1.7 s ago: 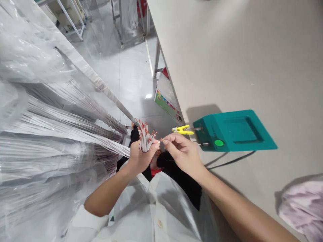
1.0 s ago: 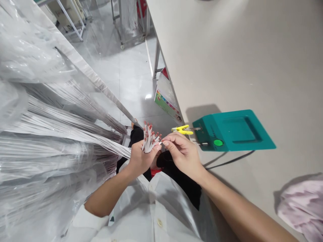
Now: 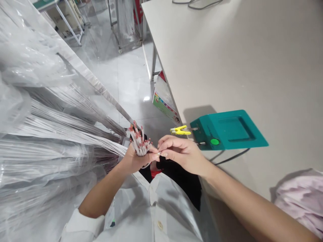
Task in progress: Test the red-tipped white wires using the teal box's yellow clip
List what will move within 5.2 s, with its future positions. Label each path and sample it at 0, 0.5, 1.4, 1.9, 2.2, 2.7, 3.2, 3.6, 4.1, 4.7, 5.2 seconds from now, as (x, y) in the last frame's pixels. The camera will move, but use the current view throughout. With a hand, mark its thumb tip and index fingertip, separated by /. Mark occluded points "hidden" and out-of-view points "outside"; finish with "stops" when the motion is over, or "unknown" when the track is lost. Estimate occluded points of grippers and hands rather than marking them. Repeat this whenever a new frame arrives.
bundle of red-tipped white wires: (140, 145) (137, 143) (142, 145) (142, 147) (149, 152) (142, 151) (146, 152) (147, 154) (148, 157) (153, 148) (153, 134)
left hand: (160, 155)/(159, 158) (157, 149)/(158, 152) (156, 147)/(158, 151) (159, 151)/(161, 156) (158, 155)/(157, 159) (153, 154)/(153, 158) (153, 157)/(153, 161) (154, 154)/(155, 157) (156, 155)/(157, 157) (163, 154)/(165, 146) (165, 140)/(166, 131)
right hand: (162, 152)/(161, 154) (158, 145)/(154, 146) (167, 144)/(162, 142) (158, 147)/(157, 150) (160, 152)/(156, 151) (161, 155)/(156, 154) (159, 154)/(154, 152) (156, 149)/(159, 158) (160, 153)/(163, 157) (167, 150)/(166, 153) (185, 134)/(181, 127)

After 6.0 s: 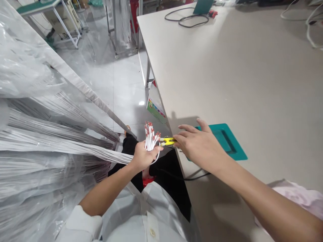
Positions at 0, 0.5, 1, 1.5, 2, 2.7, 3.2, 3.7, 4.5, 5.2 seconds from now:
bundle of red-tipped white wires: (150, 141) (148, 141) (136, 147) (139, 155) (145, 157) (125, 150) (134, 156) (143, 158) (138, 155) (128, 158)
left hand: (162, 147)/(160, 139) (160, 148)/(157, 139) (153, 155)/(152, 143) (154, 166)/(157, 164) (155, 163)/(154, 164) (140, 150)/(142, 148) (146, 156)/(149, 158) (149, 161)/(148, 163) (145, 160)/(144, 166) (146, 166)/(147, 169)
right hand: (177, 140)/(177, 142) (172, 145)/(169, 131) (158, 157)/(153, 153) (152, 159)/(149, 159) (153, 158)/(150, 158) (153, 161)/(149, 162) (158, 158)/(153, 157) (155, 161)/(155, 163) (161, 160)/(157, 159) (147, 164)/(146, 163)

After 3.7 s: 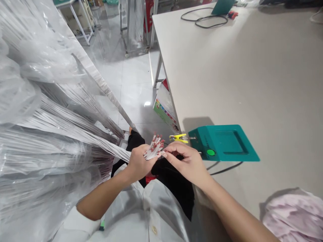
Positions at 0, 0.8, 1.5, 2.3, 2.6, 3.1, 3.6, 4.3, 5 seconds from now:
bundle of red-tipped white wires: (153, 150) (148, 147) (139, 148) (141, 150) (142, 151) (142, 151) (146, 153) (141, 150) (150, 152)
left hand: (159, 153)/(157, 155) (155, 152)/(153, 158) (157, 156)/(157, 160) (156, 154)/(158, 158) (156, 153)/(157, 159) (157, 153)/(158, 159) (156, 153)/(154, 161) (152, 151)/(154, 155) (152, 152)/(154, 156)
right hand: (166, 153)/(165, 155) (172, 153)/(168, 152) (159, 154)/(157, 154) (162, 152)/(159, 154) (163, 155)/(160, 155) (159, 152)/(157, 153) (163, 160)/(156, 158) (160, 154)/(161, 159) (159, 154)/(156, 152)

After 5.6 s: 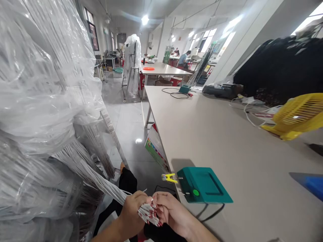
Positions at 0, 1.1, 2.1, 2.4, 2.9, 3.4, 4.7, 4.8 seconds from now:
bundle of red-tipped white wires: (146, 212) (146, 187) (152, 171) (156, 171) (160, 174) (160, 175) (151, 179) (151, 179)
left hand: (150, 206)/(154, 208) (152, 193)/(152, 196) (161, 182)/(161, 174) (164, 179)/(162, 171) (165, 182)/(164, 177) (164, 182)/(163, 177) (157, 191)/(158, 184) (156, 191)/(157, 184)
right hand: (152, 200)/(155, 205) (159, 189)/(157, 195) (178, 180)/(175, 173) (177, 178)/(179, 181) (180, 177)/(180, 183) (176, 181)/(171, 168) (156, 185)/(153, 187) (156, 185)/(153, 187)

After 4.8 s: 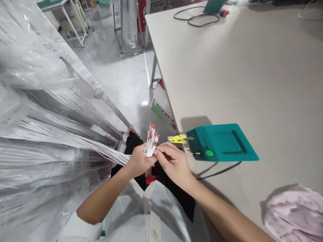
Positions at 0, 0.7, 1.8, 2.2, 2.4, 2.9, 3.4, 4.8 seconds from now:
bundle of red-tipped white wires: (151, 145) (133, 136) (143, 147) (145, 150) (147, 149) (141, 149) (137, 148) (136, 149)
left hand: (158, 155)/(159, 148) (149, 140)/(147, 143) (154, 152)/(153, 153) (154, 153)/(152, 153) (154, 153)/(152, 153) (153, 152)/(153, 155) (152, 151)/(153, 156) (152, 155)/(153, 157)
right hand: (157, 151)/(153, 153) (161, 148)/(160, 153) (163, 151)/(158, 151) (164, 147)/(161, 155) (160, 150)/(158, 155) (156, 149)/(155, 153) (156, 149)/(153, 151) (153, 151)/(150, 152)

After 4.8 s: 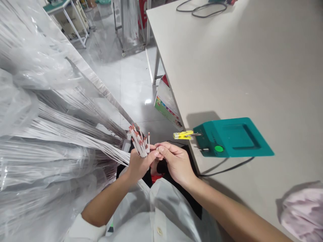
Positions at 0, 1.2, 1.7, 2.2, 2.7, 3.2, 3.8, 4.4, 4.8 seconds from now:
bundle of red-tipped white wires: (141, 146) (145, 145) (146, 155) (148, 148) (155, 137) (160, 133) (166, 132) (160, 135) (152, 139)
left hand: (157, 151)/(159, 154) (159, 151)/(161, 156) (157, 152)/(161, 157) (160, 150)/(159, 141) (164, 143)/(164, 134) (170, 140)/(170, 132) (176, 141)/(173, 135) (172, 143)/(168, 135) (168, 147)/(166, 135)
right hand: (159, 148)/(156, 148) (165, 152)/(159, 150) (164, 151)/(165, 153) (166, 149)/(163, 153) (195, 137)/(188, 127) (191, 136)/(187, 134) (191, 134)/(193, 137) (184, 141)/(183, 127) (172, 146)/(167, 144)

